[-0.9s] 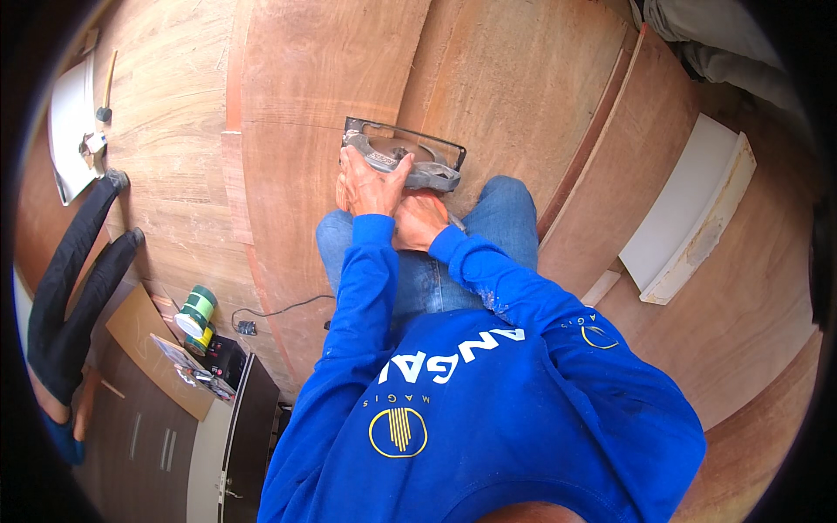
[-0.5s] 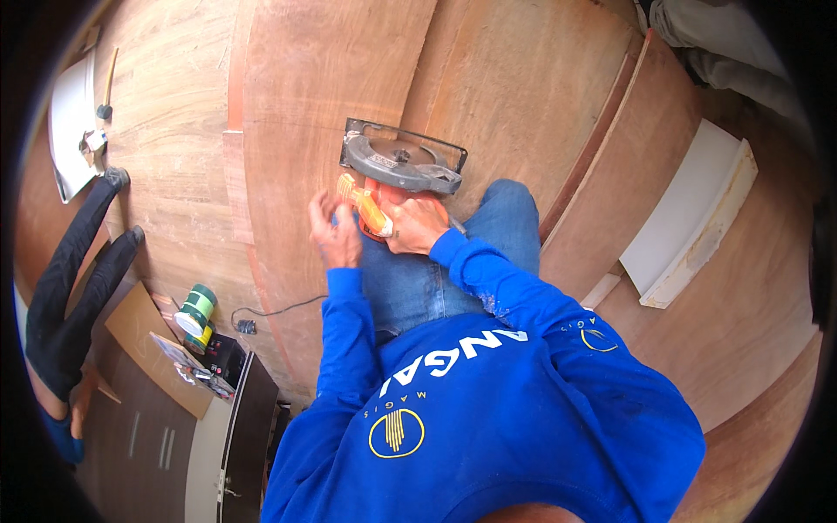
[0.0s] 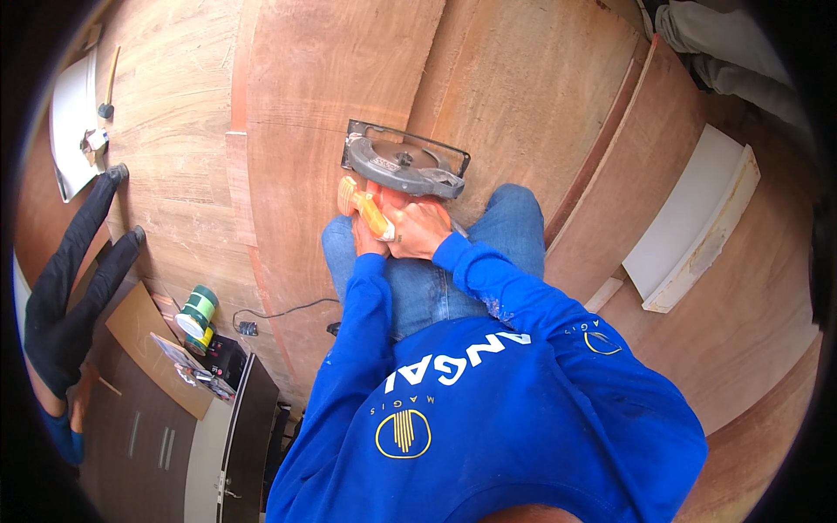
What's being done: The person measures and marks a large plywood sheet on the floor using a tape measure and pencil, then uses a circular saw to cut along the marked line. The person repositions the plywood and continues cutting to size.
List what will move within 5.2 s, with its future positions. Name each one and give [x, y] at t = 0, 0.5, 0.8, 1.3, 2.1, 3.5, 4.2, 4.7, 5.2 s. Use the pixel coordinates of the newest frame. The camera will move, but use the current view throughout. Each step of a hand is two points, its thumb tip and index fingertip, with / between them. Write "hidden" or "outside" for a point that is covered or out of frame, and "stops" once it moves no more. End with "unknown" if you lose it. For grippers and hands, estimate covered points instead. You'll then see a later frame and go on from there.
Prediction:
orange and grey circular saw: [402, 178] [401, 179] [402, 180] [399, 179] [395, 177] [388, 175] [385, 175] [379, 173] [376, 172]
left hand: [387, 212]/[371, 200] [385, 210]/[367, 197] [386, 210]/[368, 199] [386, 212]/[368, 200] [382, 211]/[364, 199] [372, 207]/[358, 198] [368, 210]/[355, 201] [367, 208]/[351, 197] [360, 207]/[350, 201]
right hand: [386, 233]/[385, 211] [384, 234]/[387, 214] [385, 235]/[391, 216] [384, 236]/[390, 219] [379, 235]/[383, 216] [374, 234]/[374, 209] [368, 234]/[364, 203] [365, 232]/[364, 206] [361, 230]/[359, 203]

